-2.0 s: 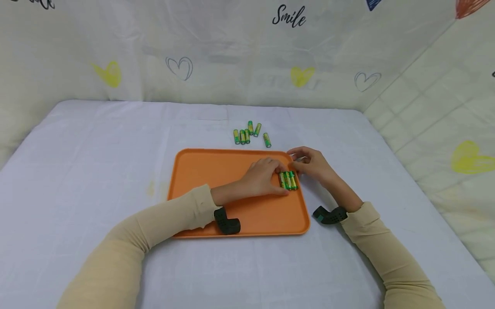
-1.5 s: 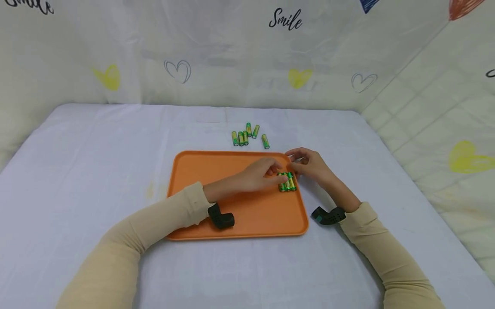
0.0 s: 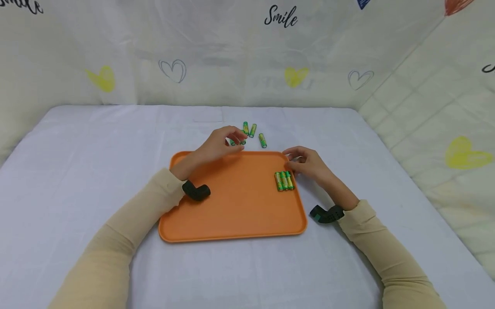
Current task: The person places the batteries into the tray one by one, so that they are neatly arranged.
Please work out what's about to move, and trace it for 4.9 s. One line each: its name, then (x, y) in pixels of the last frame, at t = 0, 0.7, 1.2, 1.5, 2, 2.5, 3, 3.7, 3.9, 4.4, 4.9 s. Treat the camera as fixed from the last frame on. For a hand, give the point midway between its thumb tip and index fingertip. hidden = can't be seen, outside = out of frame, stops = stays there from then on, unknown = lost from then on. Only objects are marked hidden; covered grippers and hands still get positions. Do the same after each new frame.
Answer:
green and yellow battery: (232, 141) (232, 141) (233, 137) (233, 137) (233, 138) (233, 137) (238, 141) (245, 148) (248, 150) (255, 158) (264, 169)
left hand: (251, 143) (241, 137) (240, 138) (241, 139) (241, 139) (243, 138) (246, 141) (254, 150) (256, 151) (263, 160) (273, 171)

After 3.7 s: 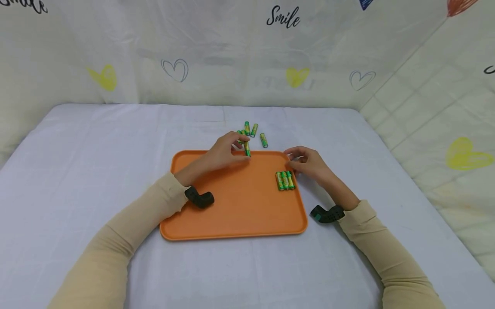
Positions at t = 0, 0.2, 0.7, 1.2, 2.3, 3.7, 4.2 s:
green and yellow battery: (247, 149) (250, 150) (257, 158) (265, 169) (274, 181) stops
left hand: (256, 150) (258, 151) (265, 160) (274, 171) (284, 183) (285, 177) (283, 174)

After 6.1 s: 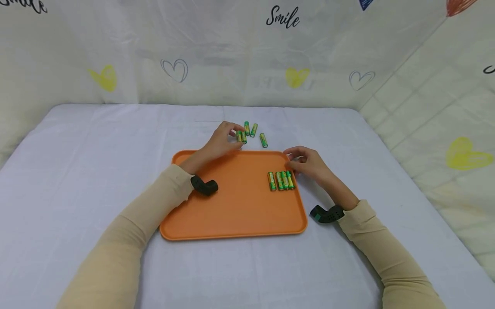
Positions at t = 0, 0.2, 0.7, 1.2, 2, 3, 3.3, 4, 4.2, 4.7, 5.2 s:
green and yellow battery: (239, 137) (239, 138) (239, 137) (238, 137) (239, 137) (248, 142) (250, 145) (259, 157) (261, 161) (266, 174) (269, 180)
left hand: (250, 137) (249, 137) (248, 137) (247, 137) (247, 136) (256, 141) (259, 144) (268, 157) (270, 163) (275, 176) (278, 182)

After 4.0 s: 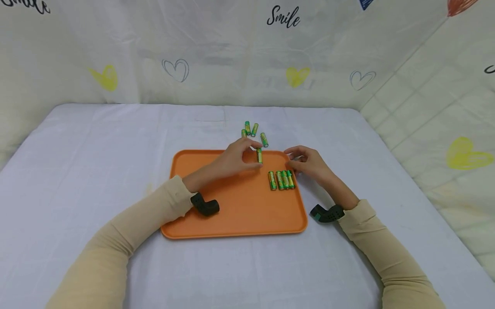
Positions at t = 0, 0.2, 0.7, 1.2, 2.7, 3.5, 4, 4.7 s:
green and yellow battery: (259, 156) (261, 160) (266, 173) (269, 179) stops
left hand: (268, 157) (271, 162) (275, 175) (278, 181) (278, 169) (273, 157) (262, 145) (253, 138)

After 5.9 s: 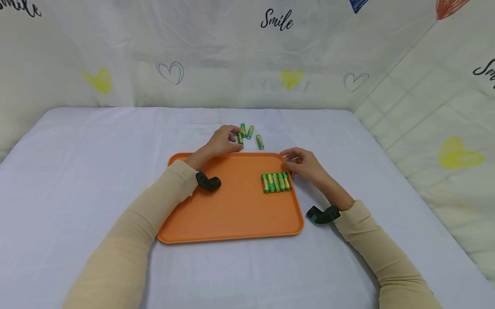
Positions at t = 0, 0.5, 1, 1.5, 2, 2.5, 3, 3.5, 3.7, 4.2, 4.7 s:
green and yellow battery: (240, 138) (240, 140) (240, 139) (243, 139) (251, 146) (255, 156) (258, 168) (259, 177) (259, 179) stops
left hand: (248, 138) (248, 140) (248, 139) (251, 139) (257, 146) (262, 157) (266, 170) (268, 179) (268, 180) (269, 181) (270, 178)

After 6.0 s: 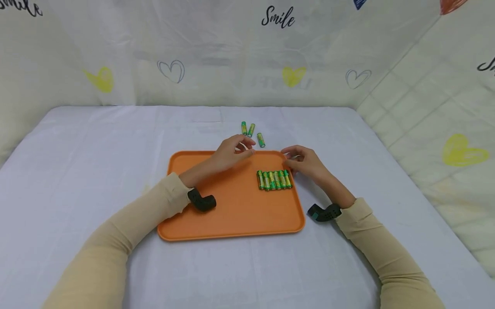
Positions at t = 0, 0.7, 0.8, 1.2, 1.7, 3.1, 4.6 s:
left hand: (261, 148) (253, 139) (251, 137) (249, 134) stops

